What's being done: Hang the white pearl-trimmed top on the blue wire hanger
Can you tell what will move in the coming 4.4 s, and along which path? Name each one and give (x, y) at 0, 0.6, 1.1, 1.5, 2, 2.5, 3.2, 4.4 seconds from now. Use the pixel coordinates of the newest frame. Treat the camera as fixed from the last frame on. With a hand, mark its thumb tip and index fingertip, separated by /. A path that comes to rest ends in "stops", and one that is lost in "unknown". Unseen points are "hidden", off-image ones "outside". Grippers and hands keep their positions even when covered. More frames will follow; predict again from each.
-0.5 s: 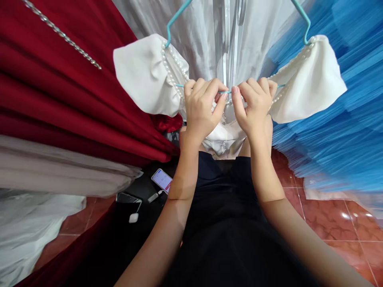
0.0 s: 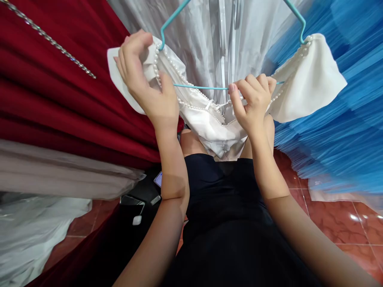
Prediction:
white pearl-trimmed top: (217, 128) (216, 125) (223, 127) (225, 132) (233, 133) (236, 127) (223, 125) (230, 129)
blue wire hanger: (221, 88) (214, 91) (202, 91) (202, 92) (210, 93) (219, 93) (218, 89) (243, 87)
right hand: (227, 85)/(230, 95) (221, 84)/(229, 93) (221, 91)/(225, 95) (273, 67)/(288, 40) (314, 60)/(310, 73) (280, 105)/(273, 96) (242, 89)/(234, 91) (255, 90)/(246, 87)

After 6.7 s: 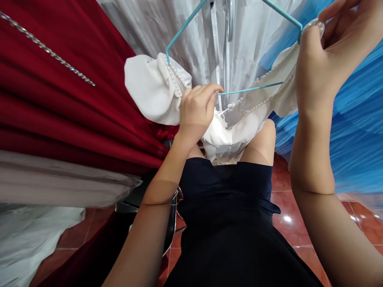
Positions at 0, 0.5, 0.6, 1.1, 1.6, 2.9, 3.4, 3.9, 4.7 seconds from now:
white pearl-trimmed top: (229, 134) (224, 137) (223, 138) (216, 132) (213, 123) (233, 132) (240, 134) (226, 128) (206, 141)
blue wire hanger: (236, 92) (228, 95) (227, 98) (221, 95) (222, 94) (222, 95) (225, 93) (227, 89) (234, 88)
left hand: (219, 91)/(226, 95) (218, 92)/(222, 98) (217, 93)/(222, 99) (181, 83)/(175, 66) (148, 65)/(138, 48) (210, 99)/(213, 98) (211, 100)/(213, 100) (214, 95)/(216, 95) (125, 86)/(110, 76)
right hand: (306, 17)/(300, 23) (224, 91)/(226, 95) (223, 95)/(226, 101) (219, 86)/(224, 101) (220, 85)/(227, 99) (291, 67)/(293, 45) (335, 57)/(330, 54) (252, 91)/(250, 74) (250, 85)/(250, 97)

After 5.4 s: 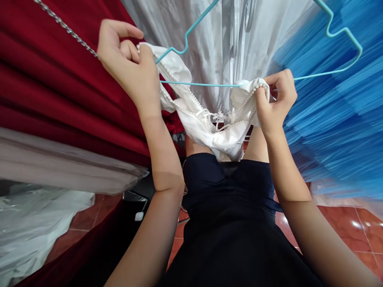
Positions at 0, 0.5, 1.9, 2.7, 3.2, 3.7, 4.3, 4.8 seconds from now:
white pearl-trimmed top: (217, 134) (223, 130) (235, 125) (235, 129) (233, 133) (227, 128) (224, 127) (241, 125)
blue wire hanger: (245, 84) (249, 87) (248, 88) (250, 90) (241, 87) (236, 87) (230, 86) (234, 92)

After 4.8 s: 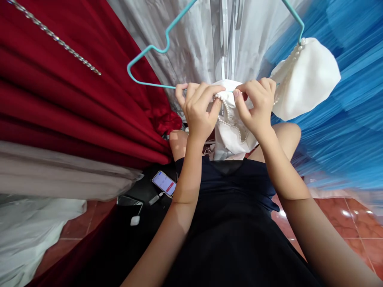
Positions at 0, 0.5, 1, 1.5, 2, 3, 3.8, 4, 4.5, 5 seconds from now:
white pearl-trimmed top: (235, 124) (238, 124) (245, 123) (247, 117) (227, 117) (215, 129) (220, 133) (228, 134) (236, 125) (236, 123)
blue wire hanger: (226, 90) (229, 87) (222, 88) (237, 85) (224, 88) (243, 84) (242, 86) (245, 87) (248, 86) (244, 86)
left hand: (222, 95)/(222, 93) (219, 95)/(223, 92) (217, 95)/(221, 94) (220, 94)/(224, 92) (202, 104)/(199, 92) (106, 58)/(100, 46) (176, 29)/(154, 16) (246, 82)/(240, 87) (235, 86)/(239, 89) (232, 86)/(236, 91)
right hand: (236, 89)/(233, 97) (287, 68)/(310, 33) (338, 31)/(322, 29) (304, 89)/(293, 83) (252, 90)/(245, 95) (253, 85)/(253, 89) (253, 87)/(255, 91) (258, 85)/(256, 91) (331, 87)/(362, 79) unknown

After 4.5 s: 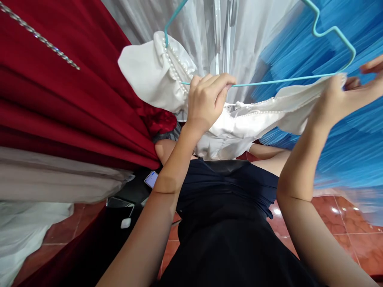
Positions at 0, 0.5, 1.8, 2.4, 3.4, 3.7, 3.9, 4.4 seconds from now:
white pearl-trimmed top: (230, 124) (231, 123) (227, 131) (225, 135) stops
blue wire hanger: (242, 85) (238, 85) (233, 86) (228, 91) stops
left hand: (229, 84)/(234, 88) (226, 85)/(231, 90) (227, 85)/(233, 90) (227, 88)/(229, 93) (227, 92)/(229, 95) stops

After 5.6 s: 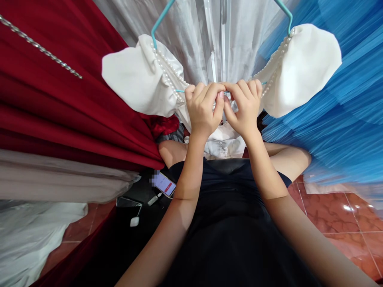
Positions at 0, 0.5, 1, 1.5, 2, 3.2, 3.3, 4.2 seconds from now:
right hand: (225, 95)/(219, 89) (220, 96)/(217, 86) (222, 95)/(217, 86) (222, 95)/(217, 86) (217, 98)/(217, 84) (224, 95)/(216, 86) (224, 95)/(217, 85) (222, 96)/(214, 81)

